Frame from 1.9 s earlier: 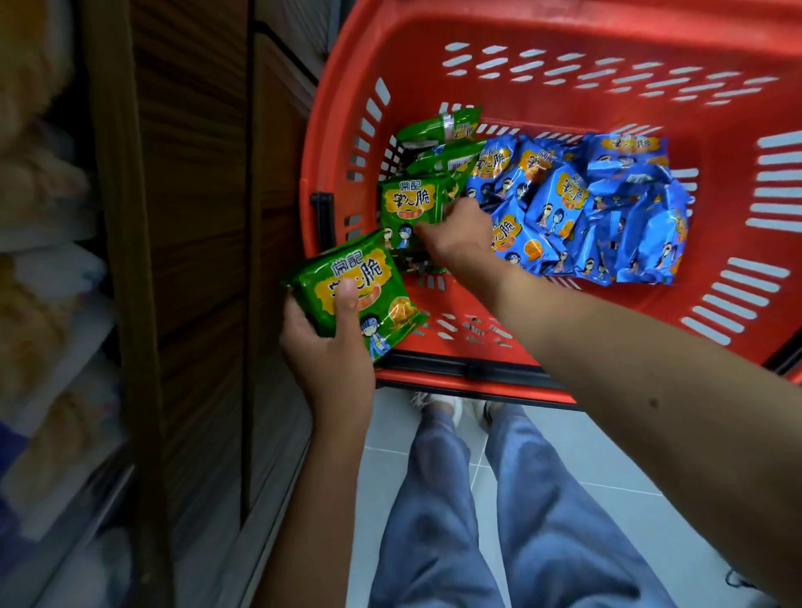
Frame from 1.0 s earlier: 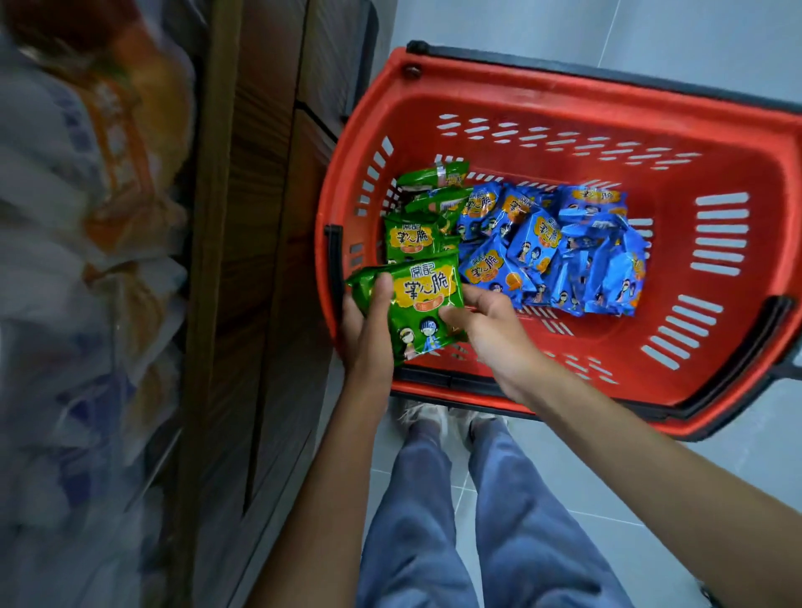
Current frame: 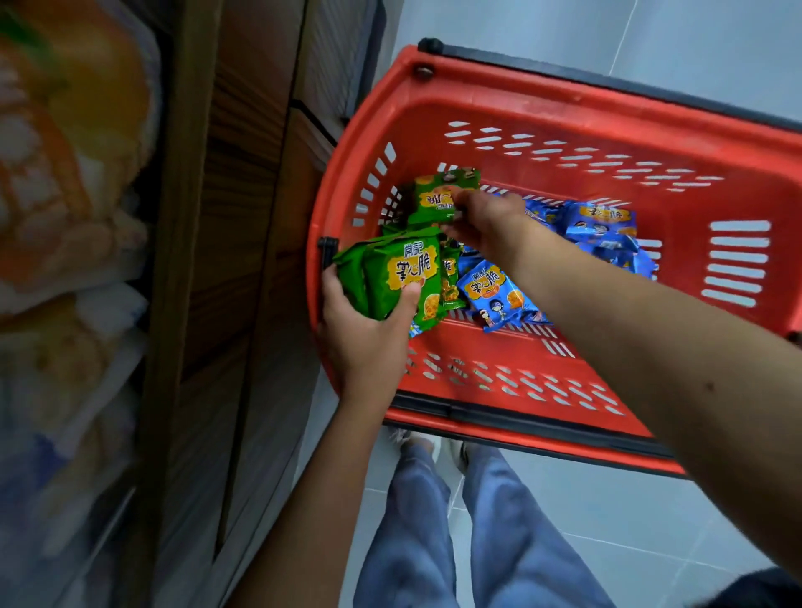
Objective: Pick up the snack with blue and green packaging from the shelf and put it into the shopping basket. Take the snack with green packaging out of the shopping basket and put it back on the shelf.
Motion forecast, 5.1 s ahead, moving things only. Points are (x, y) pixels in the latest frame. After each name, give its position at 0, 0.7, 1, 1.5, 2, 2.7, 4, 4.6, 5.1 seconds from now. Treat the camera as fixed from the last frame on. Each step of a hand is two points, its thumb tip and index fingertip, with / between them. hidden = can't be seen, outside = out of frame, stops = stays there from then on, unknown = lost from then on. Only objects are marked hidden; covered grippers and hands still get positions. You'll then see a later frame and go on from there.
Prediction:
green snack packet: (352, 276) hidden hidden hidden hidden hidden outside outside outside

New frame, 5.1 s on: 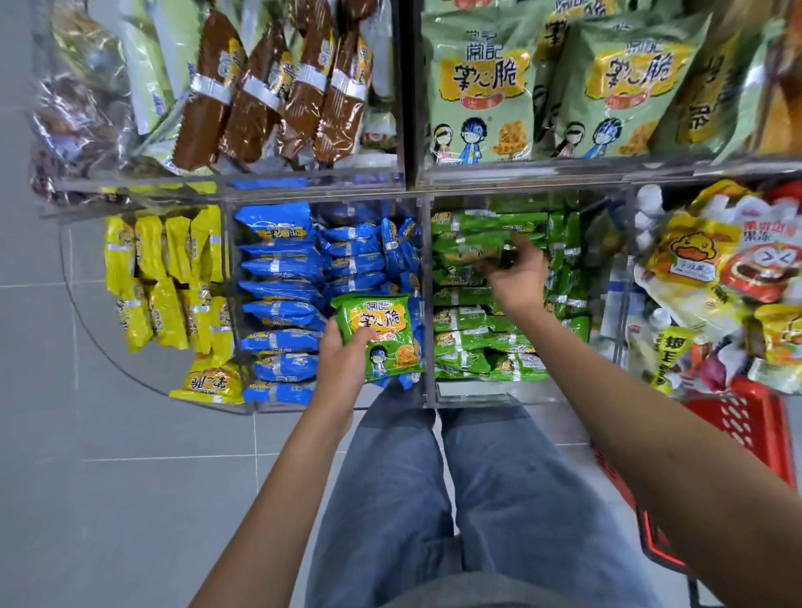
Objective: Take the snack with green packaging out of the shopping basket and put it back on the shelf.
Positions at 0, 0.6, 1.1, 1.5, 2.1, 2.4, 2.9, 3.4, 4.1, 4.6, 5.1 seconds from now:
green snack packet: (380, 335) (385, 337) (390, 333) (393, 339) (434, 304) (470, 278) (470, 280) (473, 277) (477, 260) (471, 270) (466, 278)
green snack packet: (471, 249) (469, 238) (468, 245) (468, 253) (475, 222) stops
left hand: (370, 323)/(331, 308) (377, 328)/(351, 316) (381, 323)/(357, 311) (385, 330)/(368, 317) (422, 304)/(420, 296) (464, 286)/(451, 262) (466, 270)/(468, 203) (463, 297)/(477, 210) (459, 249)/(463, 205) (450, 257)/(457, 202) (452, 308)/(442, 262)
right hand: (474, 263)/(490, 236) (454, 255)/(479, 214) (460, 255)/(485, 235) (454, 262)/(492, 269) (486, 256)/(498, 236) (475, 293)/(483, 262) (466, 284)/(495, 244) (451, 296)/(494, 232) (452, 276)/(490, 229) (461, 273)/(496, 233) (489, 304)/(519, 266)

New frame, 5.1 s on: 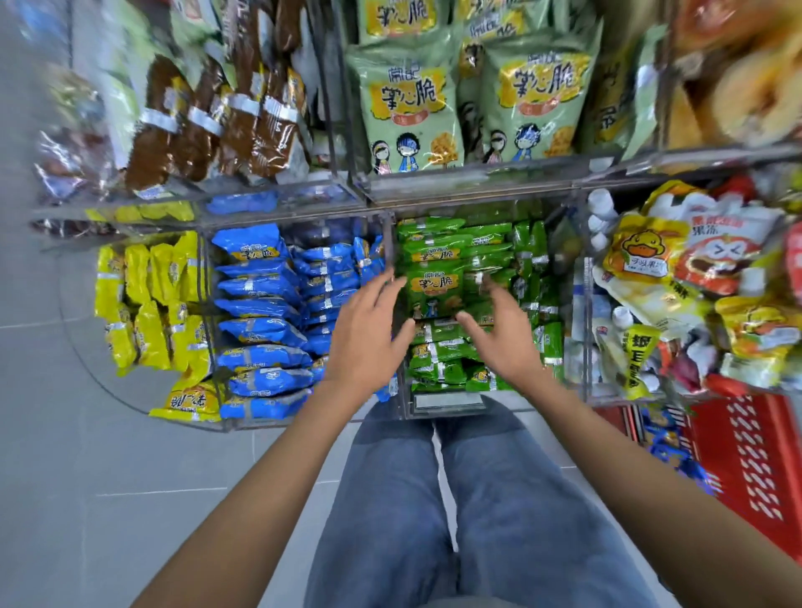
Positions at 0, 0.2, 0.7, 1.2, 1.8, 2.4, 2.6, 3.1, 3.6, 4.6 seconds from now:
green snack packet: hidden hidden hidden (642, 391) (642, 391) (642, 391) (642, 391) (652, 393) (671, 409) (636, 401)
green snack packet: hidden hidden hidden hidden hidden hidden hidden hidden (700, 405) (646, 394)
left hand: (412, 315)/(402, 271) (392, 367)/(384, 342) (321, 464)/(328, 448) (559, 517)/(557, 499) outside (688, 393)/(708, 367) (669, 390)/(694, 366) (667, 393)/(689, 372) (687, 409)/(691, 381) (645, 398)/(639, 381)
right hand: (454, 311)/(484, 274) (471, 360)/(483, 327) (477, 465)/(480, 444) outside outside (680, 424)/(668, 426) (650, 402)/(643, 410) (649, 397)/(660, 409) (669, 420)/(663, 414) (631, 398)/(642, 403)

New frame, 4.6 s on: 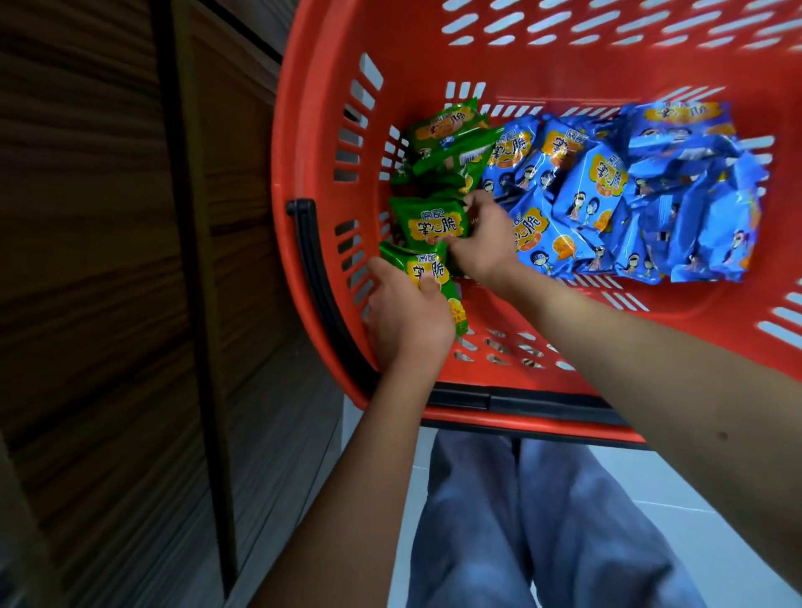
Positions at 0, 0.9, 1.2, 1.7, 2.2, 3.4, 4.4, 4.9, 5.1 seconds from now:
green snack packet: (426, 283) (404, 259) (376, 261) (378, 250) (379, 226) (371, 250) hidden hidden hidden
green snack packet: (430, 223) (459, 274) (436, 270) (425, 266) (426, 242) hidden hidden hidden hidden
green snack packet: hidden (433, 215) (433, 215) (432, 216) (527, 228) (440, 262) hidden hidden hidden
left hand: (420, 269)/(385, 260) (431, 234)/(390, 249) (440, 251)/(387, 255) (433, 253)/(369, 242) (436, 234)/(374, 212) (451, 239)/(427, 241) unknown
right hand: (441, 235)/(460, 211) (480, 249)/(477, 272) (473, 219)/(445, 243) (436, 232)/(460, 202) (525, 220)/(533, 183) (443, 131)/(455, 148) unknown

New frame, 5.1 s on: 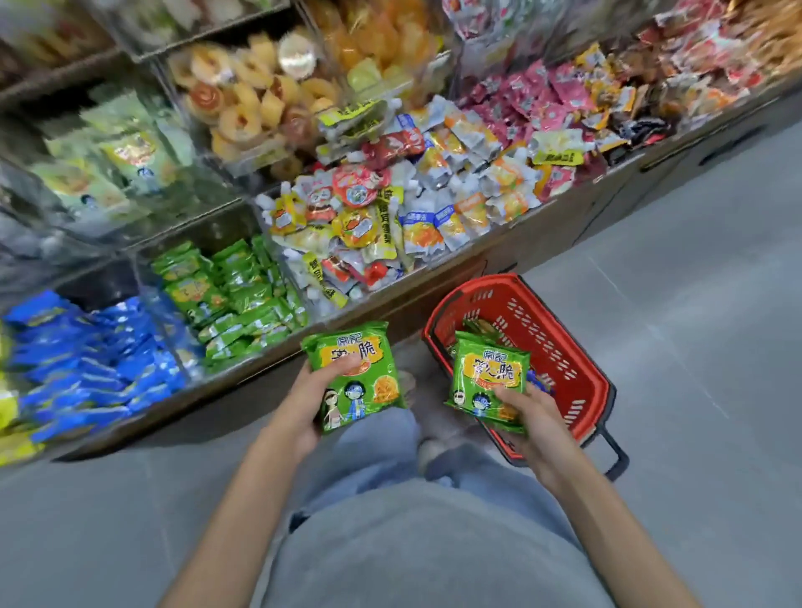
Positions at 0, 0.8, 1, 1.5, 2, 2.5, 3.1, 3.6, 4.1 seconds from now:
green snack packet: hidden hidden hidden hidden hidden hidden hidden (101, 350) (126, 362)
green snack packet: (355, 375) (61, 430) (41, 402) (79, 374) (74, 364) (80, 361) (99, 341) (132, 315) (198, 305)
green snack packet: (489, 380) (189, 344) (179, 334) (184, 295) (200, 303) (202, 301) (173, 292) stops
left hand: (362, 361)/(358, 353) (27, 413)/(77, 407) outside/(60, 384) (63, 351)/(100, 365) (57, 342)/(90, 359) (68, 341)/(95, 354) (88, 322)/(109, 333) (94, 318)/(111, 335) (104, 341)/(108, 355)
right hand: (489, 388)/(483, 375) (175, 357)/(232, 323) (162, 344)/(213, 319) (184, 306)/(199, 286) (198, 310)/(219, 276) (199, 308)/(225, 276) (133, 296)/(135, 298) (125, 308)/(160, 300) (207, 312)/(213, 295)

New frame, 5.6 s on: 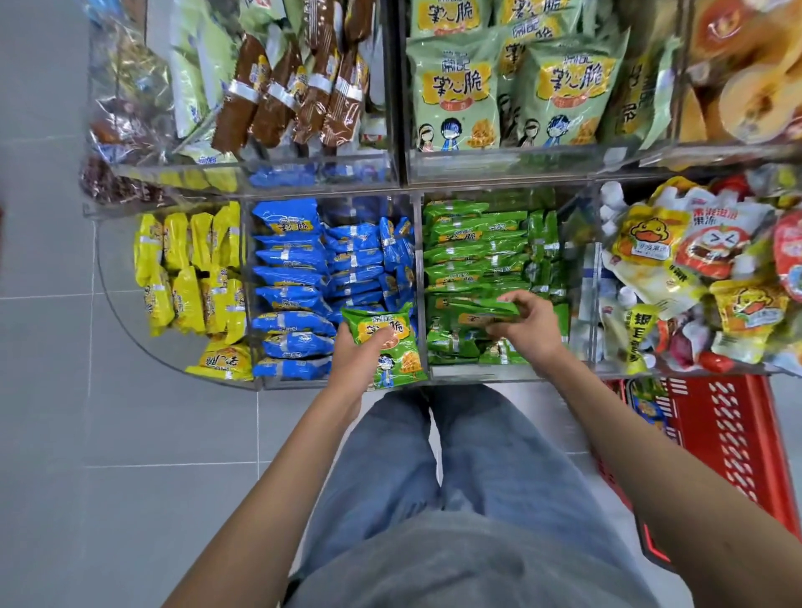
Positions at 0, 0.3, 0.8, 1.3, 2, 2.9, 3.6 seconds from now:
green snack packet: (383, 345) (386, 356) (382, 354) (391, 355) (479, 325) (453, 323) (453, 323)
green snack packet: (476, 310) (457, 318) (460, 305) (461, 315) (454, 302) stops
left hand: (391, 317)/(348, 309) (387, 326)/(353, 322) (377, 327)/(359, 328) (390, 325)/(370, 322) (428, 339)/(409, 314) (423, 355)/(411, 336) (457, 448)/(461, 437)
right hand: (486, 331)/(494, 306) (459, 321)/(489, 289) (452, 314)/(486, 286) (463, 330)/(494, 292) (476, 341)/(481, 318) (483, 345)/(501, 328) (574, 522)/(570, 504)

